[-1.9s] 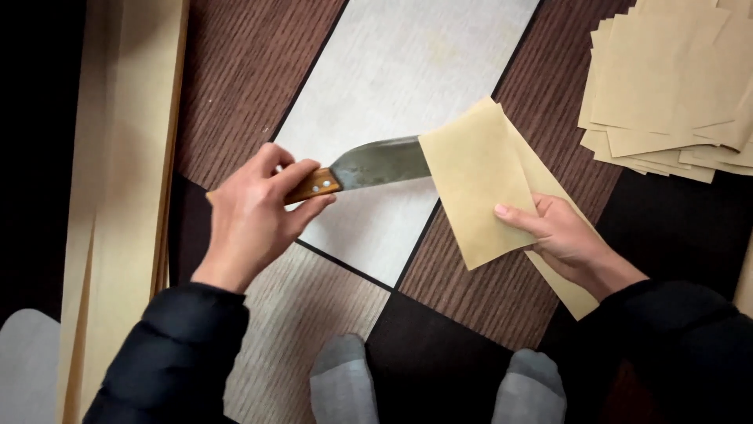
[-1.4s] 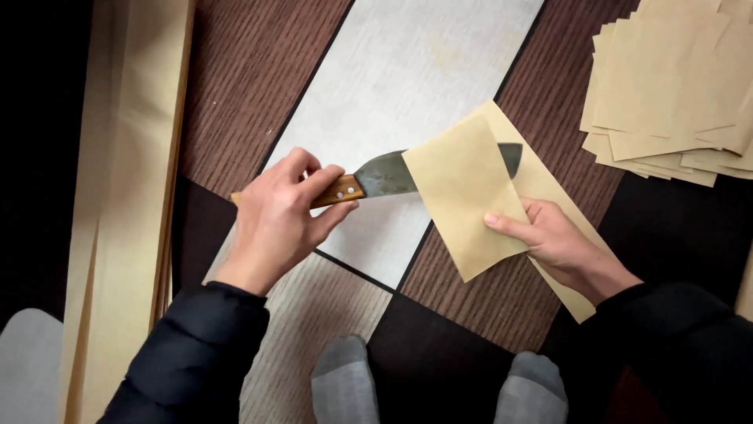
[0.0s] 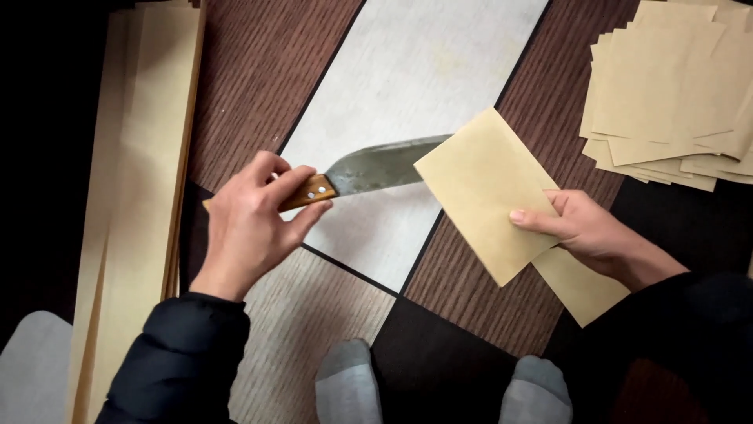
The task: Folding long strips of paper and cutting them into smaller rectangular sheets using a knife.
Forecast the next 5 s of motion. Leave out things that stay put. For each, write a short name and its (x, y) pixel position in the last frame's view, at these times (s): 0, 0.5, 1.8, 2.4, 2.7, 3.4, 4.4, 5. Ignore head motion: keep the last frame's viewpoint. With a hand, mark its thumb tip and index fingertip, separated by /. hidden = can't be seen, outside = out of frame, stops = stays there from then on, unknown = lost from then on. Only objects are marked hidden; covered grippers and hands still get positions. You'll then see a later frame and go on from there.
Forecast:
knife with wooden handle: (351, 177) (366, 176) (289, 160) (305, 175) stops
folded tan paper sheet: (489, 194) (475, 215) (695, 94) (673, 80) stops
short tan paper strip: (562, 265) (562, 265) (562, 265) (562, 265) (562, 265) (562, 265) (562, 265) (514, 199)
left hand: (323, 201)/(313, 173) (334, 198)/(328, 171) (273, 192)/(241, 160) (305, 176)/(288, 132) (281, 172)/(271, 122) (186, 221)/(179, 188) (409, 226)/(408, 206) (399, 236)/(395, 218)
right hand: (518, 221)/(514, 226) (507, 234)/(502, 238) (706, 128)/(705, 135) (608, 138)/(619, 128) (565, 118)/(562, 108) (540, 94)/(515, 81) (524, 179)/(520, 152) (518, 200)/(567, 161)

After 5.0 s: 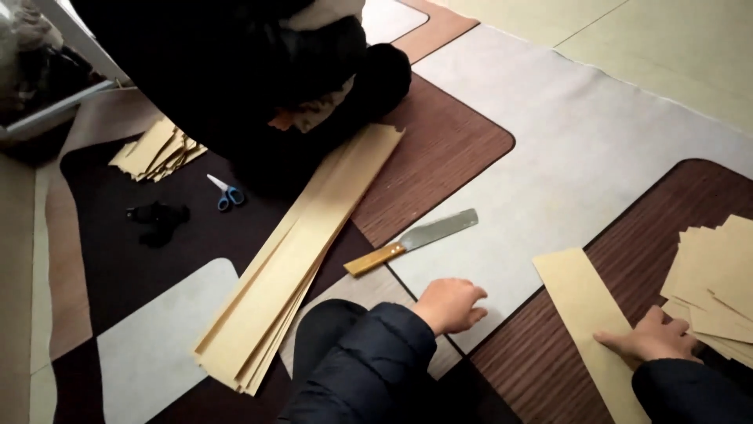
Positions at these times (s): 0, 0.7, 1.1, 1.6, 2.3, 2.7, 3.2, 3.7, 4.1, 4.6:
short tan paper strip: (594, 330) (596, 315) (555, 317) (510, 259) (521, 288) (530, 286) (530, 290) (530, 292) (531, 292) (541, 294)
left hand: (479, 312)/(478, 298) (513, 311)/(499, 279) (507, 252)/(505, 253) (465, 215)/(468, 216) (543, 320)/(557, 298) (513, 275)/(523, 247) (500, 283)/(506, 252) (501, 287)/(504, 255) (502, 287)/(504, 256) (508, 274)/(514, 260)
right hand: (598, 337)/(658, 316) (599, 293)/(607, 271) (569, 313)/(559, 292) (585, 299)/(583, 306) (579, 295)/(570, 309) (575, 299)/(574, 307) (576, 300)/(574, 309) (577, 303)/(574, 311) (578, 300)/(576, 309) (593, 305)/(592, 312)

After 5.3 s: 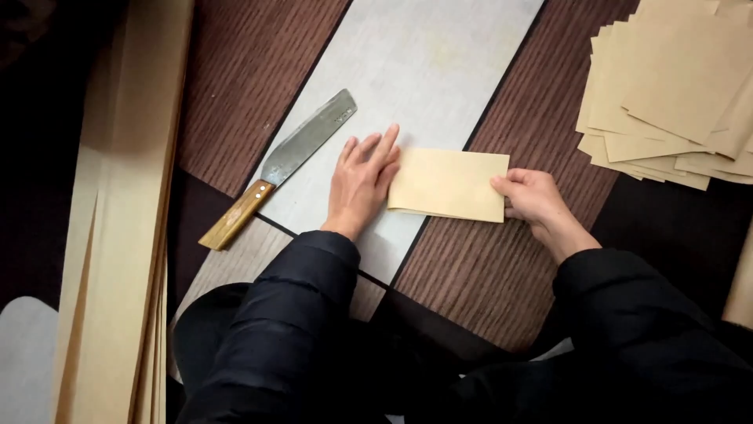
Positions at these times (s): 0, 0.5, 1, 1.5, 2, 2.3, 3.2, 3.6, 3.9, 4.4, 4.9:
knife with wooden handle: (279, 167) (279, 167) (279, 167) (279, 167) (279, 167) (279, 167) (314, 109) (366, 123) (355, 121) (358, 124) (363, 122)
short tan paper strip: (447, 184) (448, 183) (454, 175) (425, 199) (424, 241) (438, 250) (592, 83) (573, 91) stops
left hand: (398, 165)/(393, 123) (407, 196)/(400, 133) (397, 202)/(372, 130) (389, 165)/(395, 180) (391, 181)/(396, 192) (395, 191)/(401, 198) (312, 147)/(284, 124) (348, 158)/(330, 134) (337, 159)/(320, 134) stops
right hand: (495, 178)/(494, 184) (498, 177)/(498, 181) (502, 166)/(503, 173) (486, 213)/(479, 199) (462, 247)/(467, 249) (459, 254)/(471, 252) (612, 104)/(602, 107) (591, 108)/(580, 112) (601, 112)/(580, 112) stops

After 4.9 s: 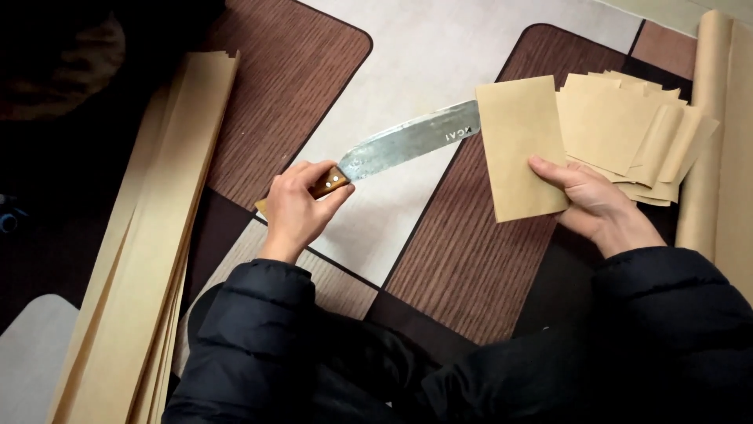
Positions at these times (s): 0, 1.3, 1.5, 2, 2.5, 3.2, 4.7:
knife with wooden handle: (367, 159) (400, 175) (387, 171) (381, 171) (392, 173) (396, 176) (386, 172)
short tan paper strip: (521, 148) (464, 193) (473, 188) (482, 183) (463, 191) (463, 193) (456, 208)
left hand: (347, 188)/(336, 168) (381, 199)/(371, 176) (368, 199)/(361, 174) (362, 197)/(353, 174) (373, 199)/(365, 172) (375, 202)/(367, 177) (362, 199)/(357, 171)
right hand: (538, 164)/(524, 166) (484, 203)/(490, 210) (491, 198)/(498, 207) (498, 196)/(505, 204) (482, 205)/(490, 211) (483, 206)/(490, 209) (477, 220)/(485, 225)

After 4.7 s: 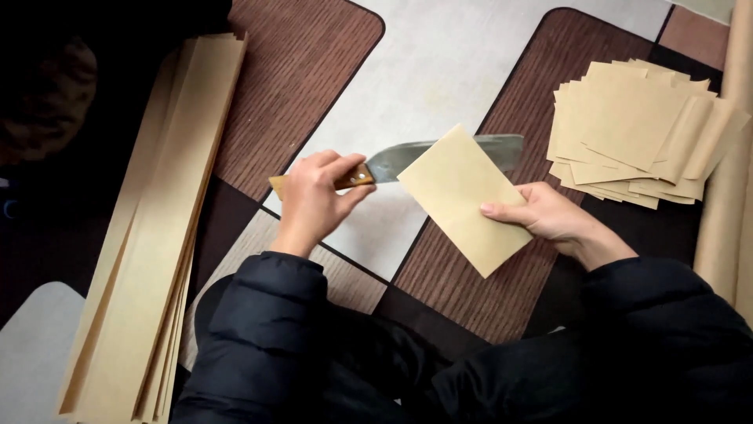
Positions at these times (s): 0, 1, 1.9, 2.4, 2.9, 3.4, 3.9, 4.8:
knife with wooden handle: (394, 164) (389, 162) (303, 173) stops
short tan paper strip: (467, 200) (468, 214) (485, 184) (486, 149) (673, 134) (648, 134) stops
long tan paper strip: (167, 224) (167, 224) (167, 224) (167, 224) (167, 224) (167, 224) (167, 224) (180, 210)
left hand: (369, 191)/(364, 162) (363, 187)/(358, 163) (421, 193)/(414, 190) (402, 183)/(396, 176) (405, 195)/(405, 189) (374, 170)/(368, 157) (210, 214)/(196, 213) (211, 231)/(187, 227)
right hand: (486, 213)/(494, 217) (482, 223)/(493, 228) (474, 203)/(478, 203) (511, 176)/(512, 170) (661, 185)/(667, 170) (578, 149)/(604, 126) (470, 209)/(468, 182) (464, 213)/(464, 191)

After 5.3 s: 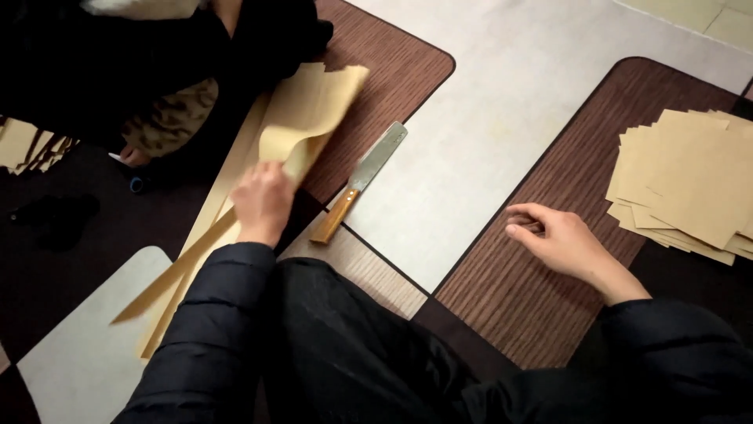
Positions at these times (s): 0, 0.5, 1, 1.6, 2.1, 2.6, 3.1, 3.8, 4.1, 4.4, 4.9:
long tan paper strip: (268, 171) (470, 139) (533, 198) (533, 208) (531, 212) (534, 223) (494, 243) (483, 223) (472, 227) (429, 191) (452, 169)
long tan paper strip: (218, 241) (292, 230) (292, 230) (304, 203) (247, 210) (236, 229) stops
left hand: (281, 179)/(279, 171) (451, 184)/(464, 171) (450, 233)/(463, 193) (310, 204)/(302, 210) (255, 204)/(251, 210) (426, 227)/(418, 217) (428, 238)/(422, 219) (453, 190)/(451, 225) (385, 175)/(387, 158) (343, 166)/(344, 160) (314, 145)/(316, 140)
right hand: (510, 231)/(512, 212) (552, 180)/(486, 209) (573, 180)/(586, 170) (597, 188)/(597, 181) (593, 191)/(592, 182) (593, 197)/(620, 199) (521, 245)/(537, 212) (536, 256)/(536, 253) (555, 278)/(554, 279) (578, 263)/(577, 264) (676, 212)/(673, 213)

